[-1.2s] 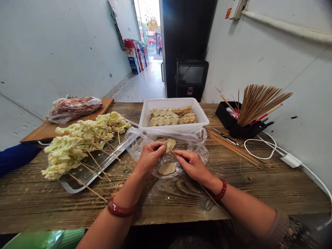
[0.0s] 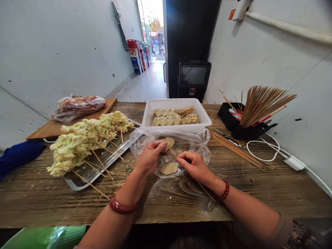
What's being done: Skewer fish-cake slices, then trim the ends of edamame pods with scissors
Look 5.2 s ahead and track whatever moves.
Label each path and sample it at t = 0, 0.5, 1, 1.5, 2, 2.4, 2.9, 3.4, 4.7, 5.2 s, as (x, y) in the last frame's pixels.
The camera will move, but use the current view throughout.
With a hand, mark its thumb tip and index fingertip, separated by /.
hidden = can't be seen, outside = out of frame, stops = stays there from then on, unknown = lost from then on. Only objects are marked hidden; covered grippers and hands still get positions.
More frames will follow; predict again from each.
bamboo skewer: (191, 174) (191, 174) (191, 173) (191, 173) (193, 171) (194, 171) (196, 165) (199, 163) (194, 171) (195, 172)
oval fish-cake slice: (168, 143) (170, 144) (169, 144) (171, 145) (173, 147) (174, 146) (179, 145) (181, 141) (174, 151) (174, 152)
oval fish-cake slice: (169, 168) (169, 168) (169, 168) (169, 168) (169, 168) (169, 168) (169, 168) (173, 168) (163, 140) (164, 140)
left hand: (168, 143)/(168, 147) (170, 144)/(171, 149) (173, 147)/(170, 152) (175, 149)/(173, 154) (169, 142)/(172, 145) (171, 144)/(172, 147) (171, 153)/(171, 156) (168, 167)/(168, 168) (164, 143)/(161, 133) (165, 143)/(162, 134)
right hand: (177, 159)/(177, 164) (178, 158)/(178, 164) (178, 158)/(178, 163) (178, 157)/(178, 163) (180, 156)/(178, 161) (180, 156)/(179, 160) (185, 154)/(181, 156) (188, 150)/(184, 152) (182, 160)/(178, 162) (182, 161)/(177, 163)

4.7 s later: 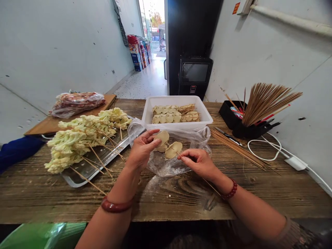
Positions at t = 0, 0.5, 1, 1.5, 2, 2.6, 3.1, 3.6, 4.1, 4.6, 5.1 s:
oval fish-cake slice: (162, 138) (163, 138) (163, 139) (164, 139) (166, 141) (166, 140) (166, 140) stops
left hand: (163, 141)/(160, 131) (164, 141)/(161, 132) (165, 141)/(161, 132) (166, 142)/(165, 136) (166, 141)/(166, 142) (165, 141)/(164, 142) unknown

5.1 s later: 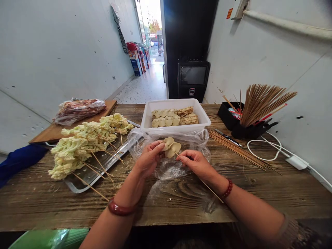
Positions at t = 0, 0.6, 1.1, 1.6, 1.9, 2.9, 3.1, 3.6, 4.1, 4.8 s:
bamboo skewer: (192, 171) (195, 172) (191, 174) (183, 168) (181, 166) (180, 166) (180, 166) (188, 164) (191, 158) (191, 157)
oval fish-cake slice: (173, 149) (173, 151) (171, 150) (165, 147) (163, 144) (167, 148) (169, 149) (176, 149) (181, 146) (182, 145)
oval fish-cake slice: (168, 143) (168, 142) (168, 141) (160, 140) (157, 138) (163, 141) (165, 141) (171, 142) (177, 139) (177, 138)
left hand: (167, 145)/(168, 146) (169, 147)/(168, 143) (168, 144)/(172, 142) (163, 140)/(164, 139) (160, 138)/(161, 136) (167, 141)/(169, 140) (168, 142)/(171, 141) (166, 141)/(170, 141) (160, 147)/(162, 145) (167, 147)/(166, 145)
right hand: (178, 157)/(177, 162) (179, 156)/(178, 162) (176, 157)/(176, 162) (175, 162)/(175, 167) (176, 163)/(176, 170) (175, 161)/(176, 169) (176, 160)/(176, 169) (180, 155)/(178, 160) (186, 153)/(182, 157) (186, 152)/(183, 156)

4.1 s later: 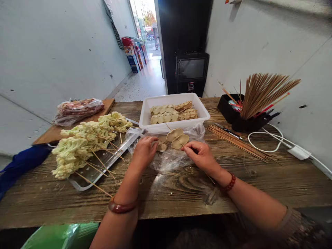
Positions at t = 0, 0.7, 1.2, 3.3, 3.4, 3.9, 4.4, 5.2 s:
oval fish-cake slice: hidden hidden hidden (162, 140) (163, 140) (162, 140) (160, 139) (156, 137)
left hand: (159, 144)/(161, 141) (166, 144)/(164, 141) (158, 143)/(160, 142) (162, 145)/(165, 146) (159, 143)/(163, 141) (159, 144)/(160, 142) unknown

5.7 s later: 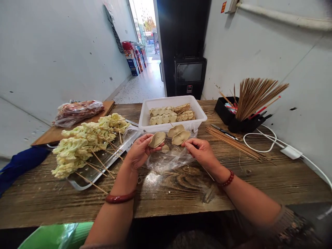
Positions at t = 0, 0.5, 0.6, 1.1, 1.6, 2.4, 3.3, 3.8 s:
bamboo skewer: (192, 151) (191, 150) (191, 151) (193, 150) (192, 149) (191, 150) (186, 162) (184, 164)
oval fish-cake slice: (181, 138) (181, 138) (181, 137) (183, 136) (182, 136) (182, 137) (173, 148) (171, 153)
oval fish-cake slice: (176, 131) (177, 131) (177, 130) (178, 129) (177, 130) (177, 130) (167, 143) (164, 147)
oval fish-cake slice: (157, 140) (160, 139) (160, 138) (160, 139) (162, 139) (153, 137) (154, 136) (151, 136)
oval fish-cake slice: hidden hidden hidden (162, 141) (164, 145) (169, 149) hidden hidden
left hand: (156, 138)/(156, 137) (158, 141)/(157, 137) (158, 140)/(156, 138) (159, 141)/(159, 139) (162, 141)/(163, 140) (155, 137)/(154, 134) (153, 136)/(152, 133) (152, 137)/(151, 133)
right hand: (185, 143)/(182, 148) (185, 143)/(182, 147) (185, 142)/(183, 147) (187, 141)/(183, 145) (186, 141)/(183, 146) (185, 142)/(182, 147) (178, 154)/(176, 159) (176, 158)/(174, 163)

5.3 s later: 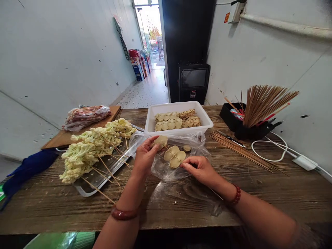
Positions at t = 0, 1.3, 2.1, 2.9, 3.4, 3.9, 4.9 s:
left hand: (162, 143)/(160, 136) (161, 145)/(163, 141) (163, 145)/(164, 142) (163, 146)/(164, 143) (163, 145)/(162, 142) (165, 145)/(165, 142) (162, 142)/(166, 141)

